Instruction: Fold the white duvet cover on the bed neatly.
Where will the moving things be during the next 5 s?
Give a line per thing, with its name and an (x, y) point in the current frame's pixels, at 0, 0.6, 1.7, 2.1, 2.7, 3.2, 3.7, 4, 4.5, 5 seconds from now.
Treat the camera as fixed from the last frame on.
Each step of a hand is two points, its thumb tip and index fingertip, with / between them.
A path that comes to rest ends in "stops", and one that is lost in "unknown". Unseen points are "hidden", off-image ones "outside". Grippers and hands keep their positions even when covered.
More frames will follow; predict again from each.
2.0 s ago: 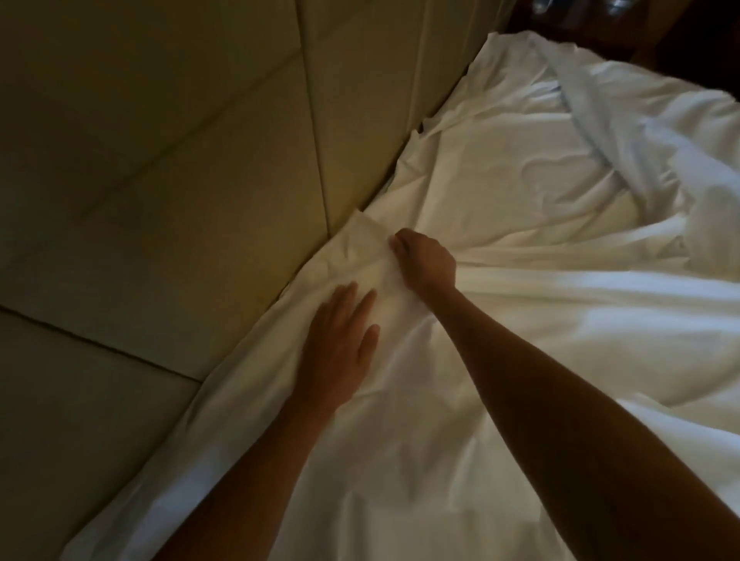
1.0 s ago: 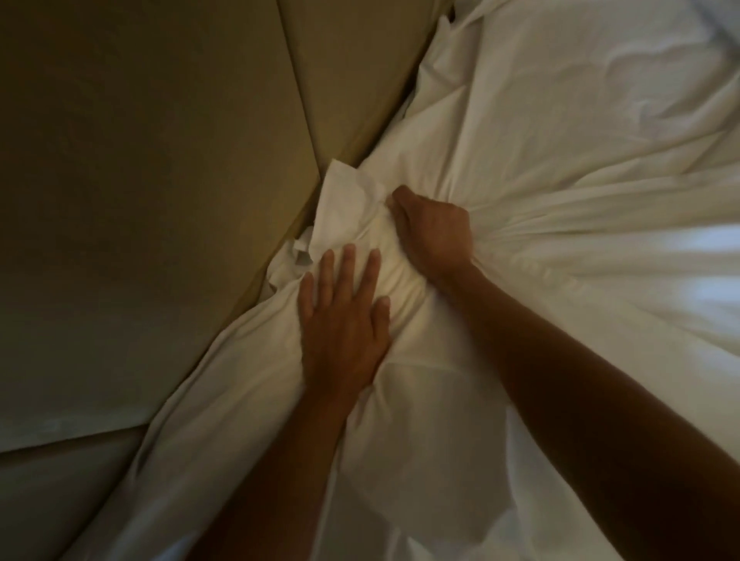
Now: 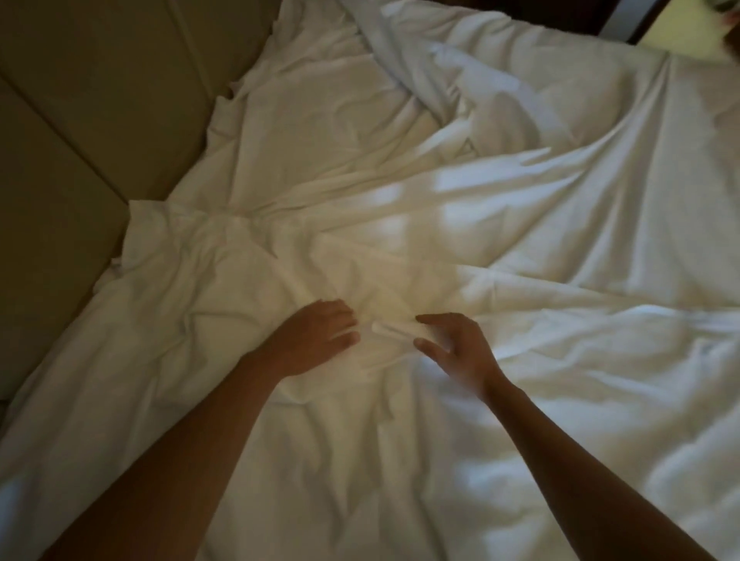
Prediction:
white duvet cover: (428, 254) (414, 267) (440, 257) (448, 254) (473, 253) (500, 255) (543, 267) (550, 266) (549, 264) (568, 264)
left hand: (360, 334)/(352, 326) (321, 273)/(296, 295) (504, 315)/(489, 303) (513, 307)/(487, 297) (548, 322)/(541, 295) (613, 313)/(561, 286) (671, 349)/(653, 314) (669, 321)/(653, 312) (674, 302)/(655, 302) (667, 315)/(649, 316)
right hand: (415, 337)/(416, 323) (464, 337)/(465, 343) (551, 321)/(549, 326) (568, 320)/(562, 326) (591, 281)/(582, 287) (719, 336)/(722, 328) outside outside outside outside

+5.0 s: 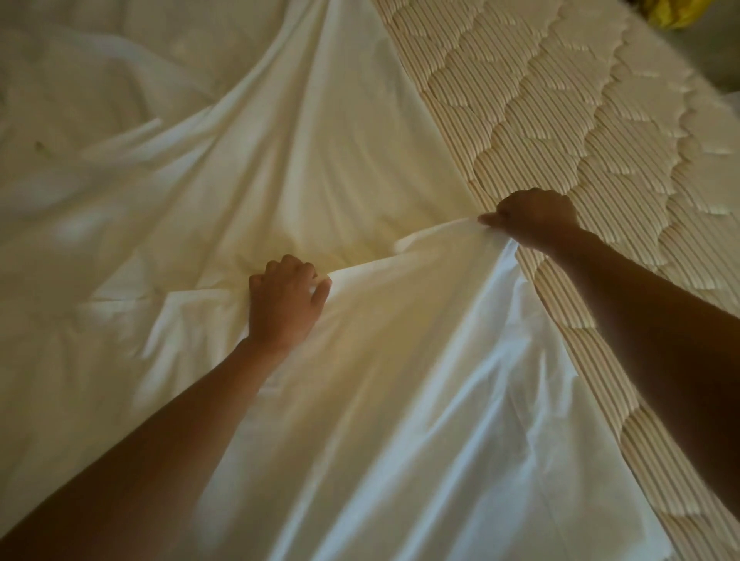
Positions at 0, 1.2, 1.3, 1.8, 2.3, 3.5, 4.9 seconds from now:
white duvet cover: (231, 254) (230, 248) (238, 257) (238, 257) (263, 306) (242, 356) outside
left hand: (320, 282)/(305, 289) (334, 278)/(322, 242) (360, 299)/(349, 258) (377, 323)/(366, 294) (468, 519)/(456, 460) outside/(413, 522) outside
right hand: (480, 216)/(508, 232) (474, 222)/(502, 193) (483, 230)/(517, 204) (530, 324)/(548, 318) (612, 476)/(612, 491) (608, 550)/(637, 513) outside

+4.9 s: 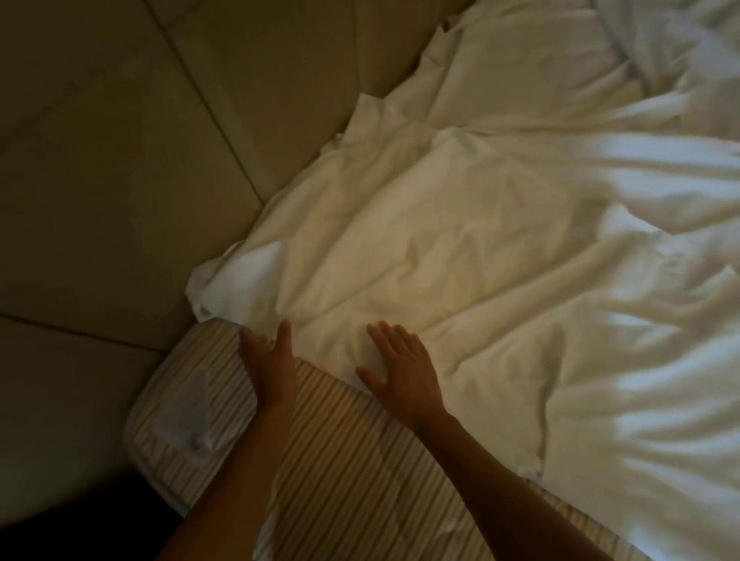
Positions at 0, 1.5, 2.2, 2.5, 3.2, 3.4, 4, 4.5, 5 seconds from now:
white duvet cover: (532, 220) (494, 206) (544, 216) (544, 226) (528, 206) stops
left hand: (284, 319)/(252, 325) (318, 323)/(312, 303) (405, 355)/(388, 331) (440, 408)/(440, 366) outside unknown
right hand: (359, 365)/(368, 324) (392, 355)/(402, 330) (476, 400)/(497, 375) (494, 425)/(514, 399) outside unknown

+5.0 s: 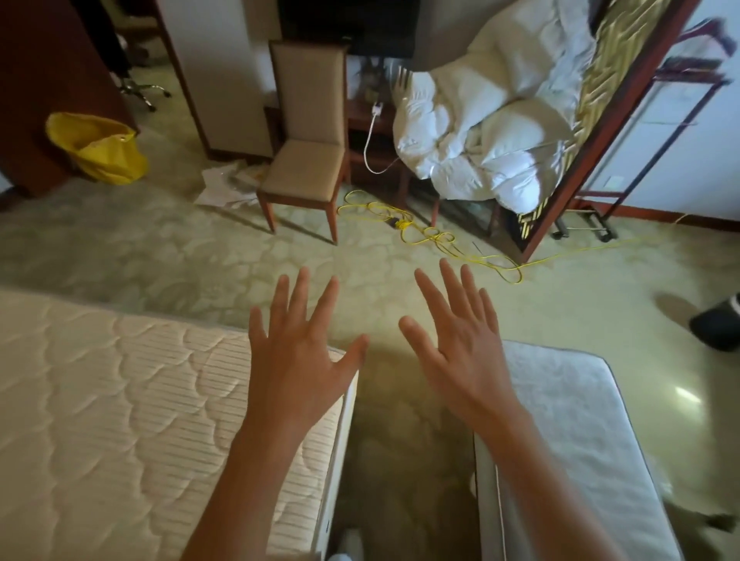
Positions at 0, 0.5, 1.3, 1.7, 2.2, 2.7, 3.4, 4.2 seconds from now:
left hand: (365, 336)/(333, 280) (405, 197)/(375, 174) (281, 119)/(244, 115) (204, 96)/(167, 98) (118, 68)/(79, 76) (41, 58)/(4, 71) outside outside
right hand: (408, 315)/(420, 267) (440, 179)/(441, 160) (302, 95)/(290, 90) (221, 74)/(211, 70) (125, 53)/(109, 54) (39, 41)/(20, 43) outside outside

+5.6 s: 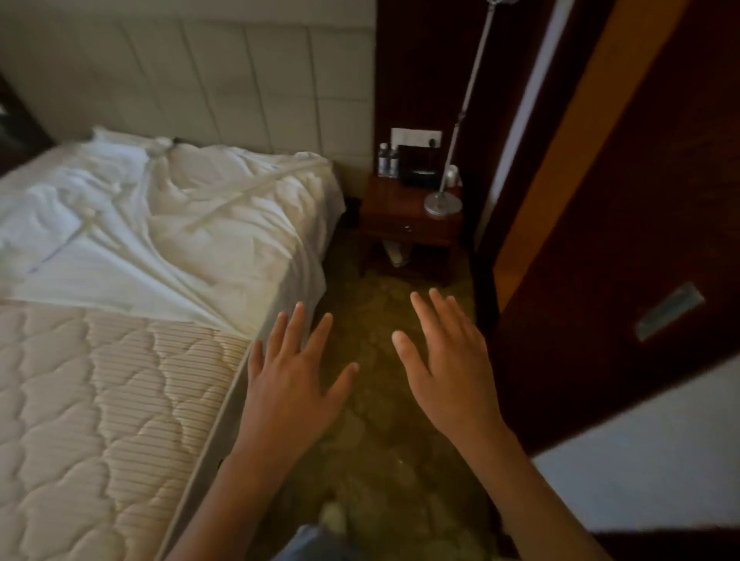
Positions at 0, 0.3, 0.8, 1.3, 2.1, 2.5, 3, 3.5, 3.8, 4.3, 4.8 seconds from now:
white duvet cover: (173, 231) (173, 231) (173, 231) (173, 231) (173, 231) (173, 231) (173, 231) (174, 212) (173, 204) (181, 176) (189, 156)
left hand: (354, 361)/(326, 307) (318, 275)/(287, 243) (253, 178)/(226, 173) (265, 146)/(232, 150) (220, 91)/(196, 97) (206, 95)/(190, 104) (206, 154)/(198, 163) (195, 180)/(198, 194) (196, 178)/(203, 184) (206, 146)/(210, 148) (217, 139)/(222, 140)
right hand: (400, 332)/(414, 290) (349, 243)/(356, 219) (277, 162)/(279, 155) (272, 129)/(263, 129) (226, 83)/(220, 87) (217, 87)/(214, 94) (225, 144)/(223, 147) (235, 188)/(233, 188) (235, 183)/(237, 183) (226, 160)/(223, 160) (240, 135)/(241, 138)

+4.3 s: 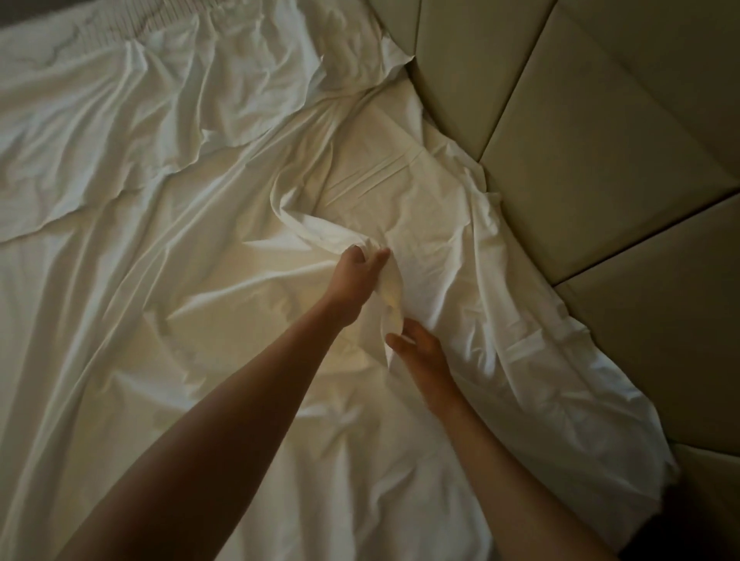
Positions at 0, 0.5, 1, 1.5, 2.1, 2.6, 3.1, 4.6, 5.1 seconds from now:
white duvet cover: (254, 289) (302, 259) (344, 240) (333, 227) (331, 192) (347, 174) (362, 189) (446, 361) (492, 355)
left hand: (385, 249)/(385, 268) (449, 221)/(458, 238) (536, 244)/(540, 257) (456, 199)/(451, 183) (419, 192)/(414, 188) (482, 194)/(479, 197) (487, 211)/(474, 189) (596, 445)/(586, 410) (607, 417)/(603, 403)
right hand: (386, 337)/(384, 326) (518, 264)/(509, 282) (585, 313)/(576, 321) (520, 246)/(521, 231) (466, 205)/(466, 216) (518, 239)/(513, 251) (533, 250)/(526, 250) (684, 494)/(670, 489) (665, 486)/(656, 477)

